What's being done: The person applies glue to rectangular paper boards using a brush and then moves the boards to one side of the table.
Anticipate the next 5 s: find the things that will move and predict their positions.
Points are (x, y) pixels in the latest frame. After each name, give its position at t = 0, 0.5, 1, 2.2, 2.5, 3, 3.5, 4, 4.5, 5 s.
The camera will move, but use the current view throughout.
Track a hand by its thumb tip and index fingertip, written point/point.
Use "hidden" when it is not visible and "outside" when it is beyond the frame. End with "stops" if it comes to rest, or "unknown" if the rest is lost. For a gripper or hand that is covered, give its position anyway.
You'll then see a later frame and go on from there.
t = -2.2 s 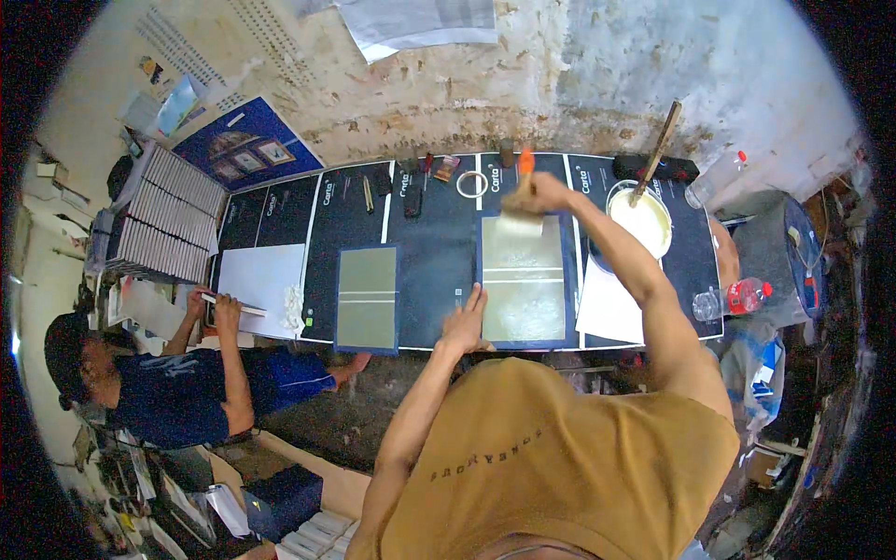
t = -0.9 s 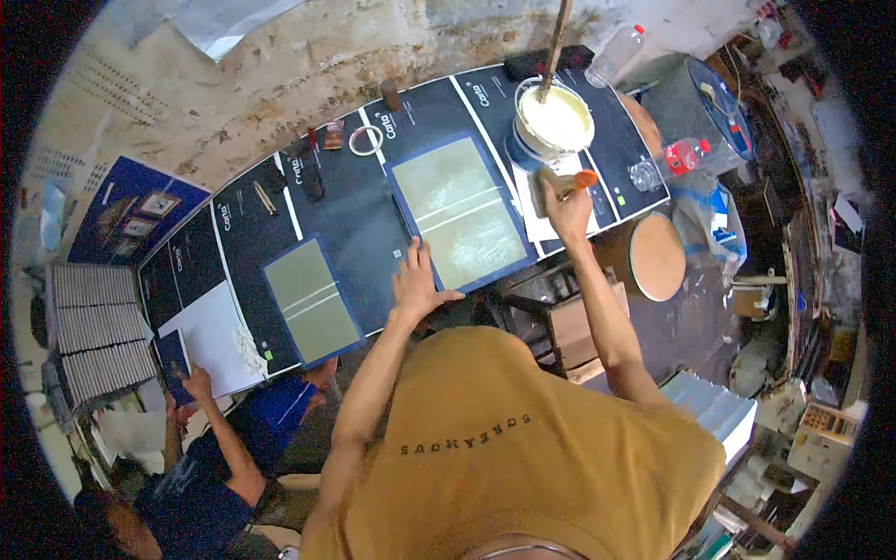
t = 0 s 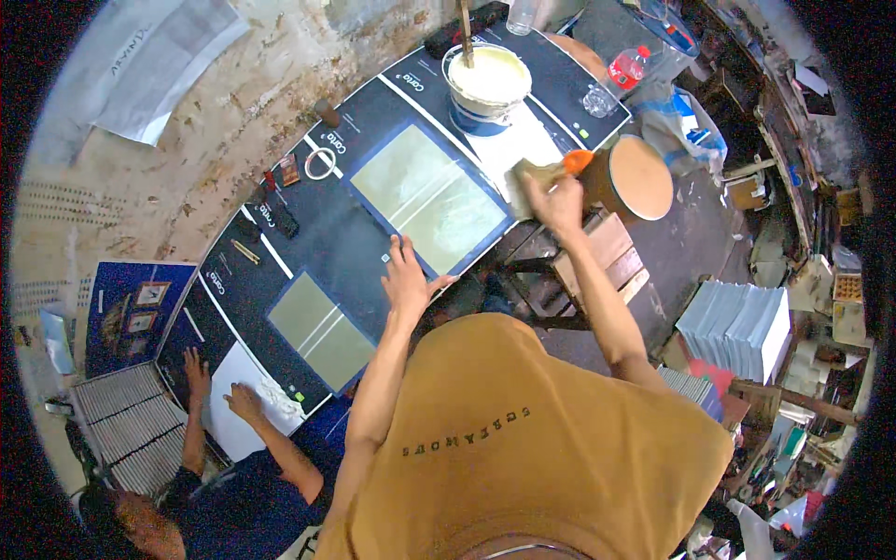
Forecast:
wide brush with orange-tipped handle: (549, 178) (450, 164) (396, 88) (385, 248) (392, 262) (410, 208) (423, 229) (464, 288) (467, 278) (465, 240)
left hand: (453, 279)/(402, 238) (453, 281)/(402, 237) (456, 283)/(404, 239) (394, 120)/(388, 158) (401, 123)/(386, 150) (409, 125)/(390, 147) stops
right hand: (523, 176)/(536, 180) (443, 170)/(447, 159) (390, 105)/(385, 97) (388, 234)/(367, 229) (391, 252)/(381, 248) (414, 213)/(396, 200) (435, 237)/(417, 230) (474, 284)/(455, 280) (468, 272)/(448, 268) (466, 234)/(450, 233)

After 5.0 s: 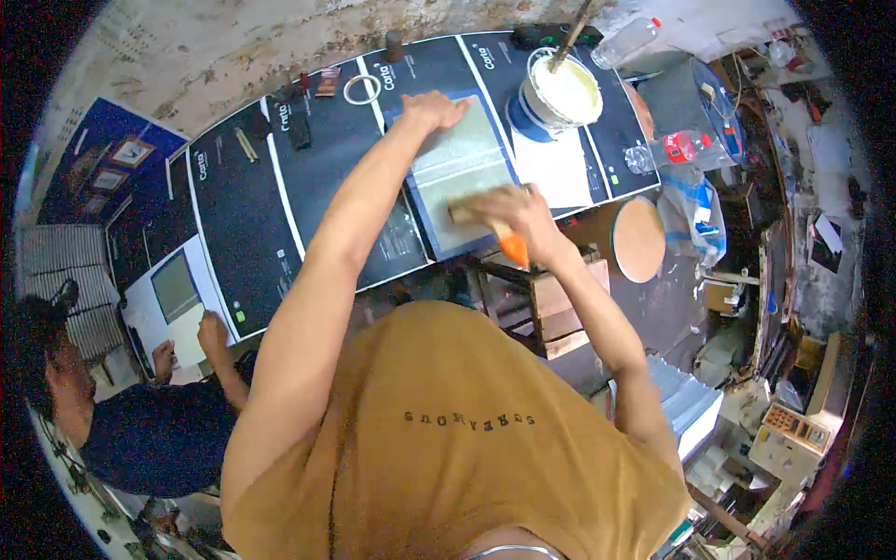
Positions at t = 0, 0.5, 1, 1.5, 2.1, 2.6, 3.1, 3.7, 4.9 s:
wide brush with orange-tipped handle: (487, 225) (501, 203) (506, 187) (548, 236) (519, 211) (557, 143) (552, 104) (421, 97) (416, 156)
left hand: (475, 101)/(442, 107) (460, 102)/(435, 106) (461, 98)/(435, 103) (462, 101)/(438, 113) (440, 247)/(426, 217) (453, 241)/(431, 206) stops
right hand: (491, 220)/(476, 213) (502, 194)/(484, 193) (512, 190)/(502, 187) (559, 235)/(550, 233) (502, 205)/(511, 215) (532, 136)/(539, 141) (532, 101)/(535, 95) (411, 105)/(417, 95) (421, 173)/(432, 159)

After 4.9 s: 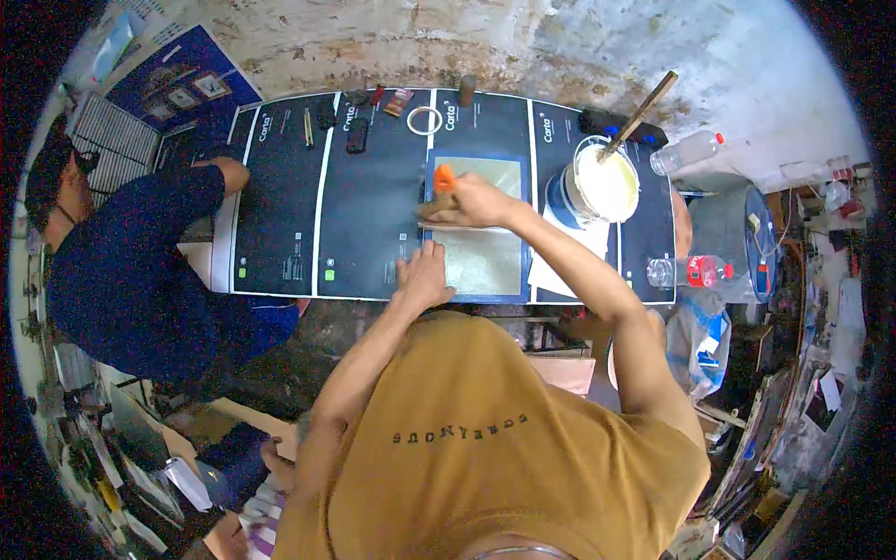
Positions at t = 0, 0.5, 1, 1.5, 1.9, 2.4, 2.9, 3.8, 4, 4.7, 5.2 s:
wide brush with orange-tipped handle: (442, 200) (514, 178) (586, 214) (556, 237) (532, 269) (591, 316) (515, 198) (441, 144) (411, 146) (471, 202) (487, 205)
left hand: (450, 292)/(439, 251) (452, 292)/(439, 250) (453, 292)/(440, 254) (451, 293)/(436, 251) (449, 292)/(435, 253) (453, 294)/(437, 253) (477, 300)/(470, 257) (475, 303)/(470, 260) (476, 305)/(470, 260) (466, 294)/(442, 255) (466, 293)/(444, 255)
right hand: (440, 217)/(456, 208) (500, 193)/(520, 184) (575, 205)/(584, 210) (547, 226)/(551, 239) (517, 258)/(526, 269) (584, 301)/(585, 311) (497, 204)/(510, 199) (436, 158)/(445, 144) (414, 166)/(420, 153) (464, 211)/(472, 196) (475, 199)/(485, 204)

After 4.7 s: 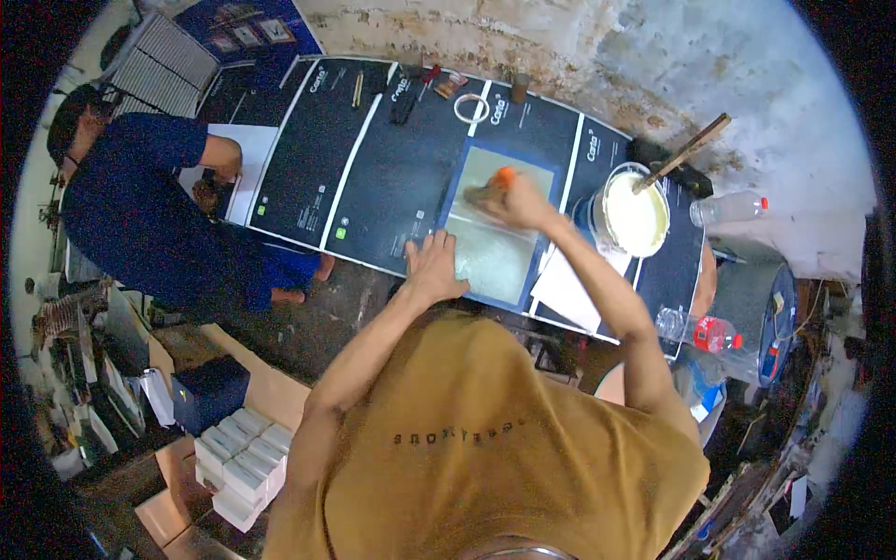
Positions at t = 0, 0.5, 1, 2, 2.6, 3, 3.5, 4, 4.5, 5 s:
wide brush with orange-tipped handle: (491, 195) (507, 202) (647, 326) (542, 285) (581, 395) (599, 370) (695, 284) (645, 203) (661, 210) (635, 170)
blue-edged grey paper board: (496, 228) (496, 228) (493, 223) (480, 220) (450, 209) (358, 194) (338, 192) stops
left hand: (463, 285)/(451, 241) (464, 284)/(453, 241) (463, 211)/(441, 177) (444, 193)/(440, 189) (414, 188)/(413, 184) (334, 182)/(327, 175) (306, 212)/(311, 210) (309, 308)/(300, 310) (348, 315)/(350, 319) (429, 240)/(418, 213)
right hand: (481, 201)/(494, 190) (496, 194)/(506, 201) (654, 311)/(657, 305) (535, 273)/(540, 280) (582, 389)/(583, 393) (609, 362)/(611, 361) (709, 290)/(704, 276) (646, 195)/(653, 200) (660, 199)/(665, 212) (630, 181)/(642, 163)

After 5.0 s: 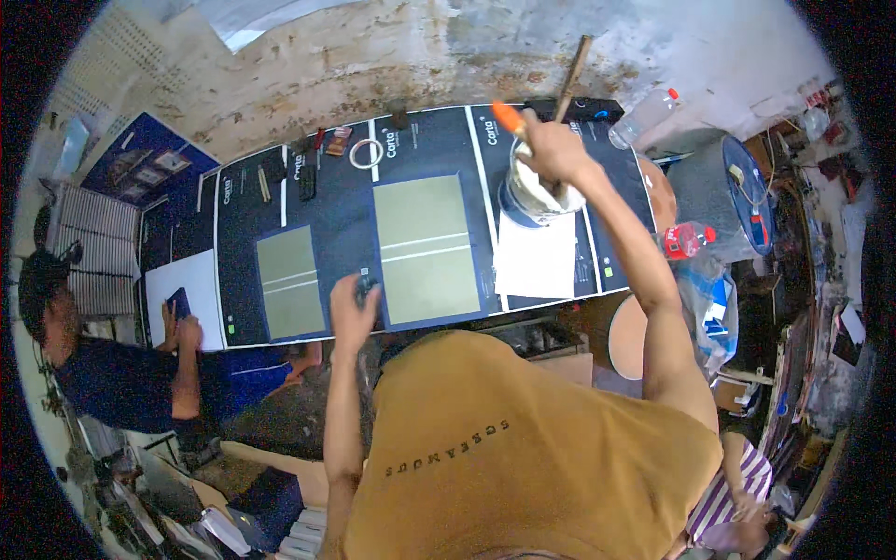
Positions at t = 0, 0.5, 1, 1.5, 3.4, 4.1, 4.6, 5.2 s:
wide brush with orange-tipped handle: (525, 136) (493, 203) (449, 273) (452, 287) (373, 168) (416, 142) (472, 172) (470, 242)
left hand: (377, 293)/(357, 274) (408, 324)/(385, 267) (413, 331)/(390, 268) stops
right hand: (526, 149)/(529, 125) (482, 197)/(491, 193) (438, 268)/(455, 273) (431, 283)/(447, 292) (375, 194)/(375, 183) (403, 158)/(408, 150) (459, 184)/(473, 183) (457, 237)/(469, 244)

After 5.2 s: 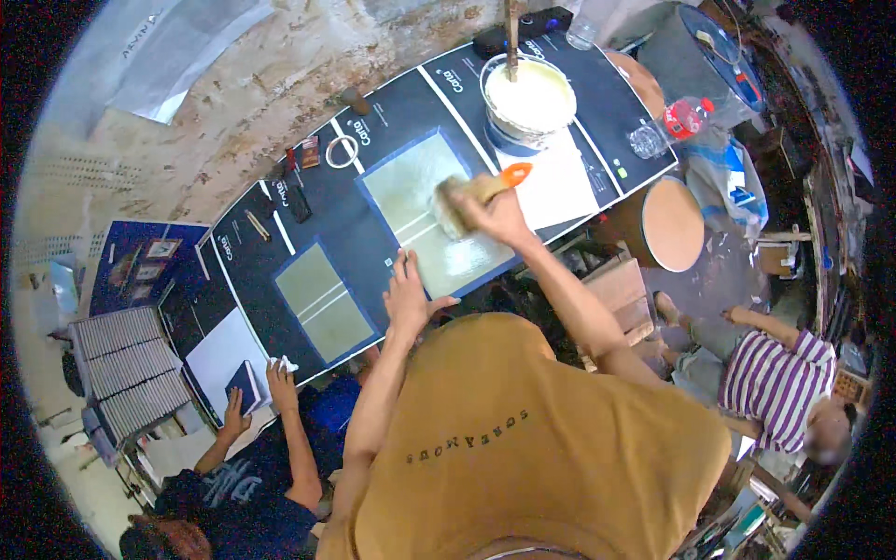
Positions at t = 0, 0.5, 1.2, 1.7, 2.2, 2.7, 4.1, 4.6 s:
wide brush with orange-tipped handle: (477, 193) (510, 226) (521, 249) (514, 172) (400, 149) (397, 155) (400, 216) (420, 274)
left hand: (455, 304)/(408, 254) (454, 303)/(407, 253) (455, 301)/(410, 252) (455, 305)/(409, 254) (458, 305)/(412, 255) (362, 217)/(356, 214) (406, 140)/(392, 162) (406, 137)/(388, 159)
right hand: (464, 194)/(478, 195) (489, 226)/(502, 241) (503, 250)/(522, 258) (488, 176)/(502, 172) (399, 172)/(400, 162) (384, 182)/(379, 164) (406, 219)/(386, 204) (432, 276)/(410, 266)

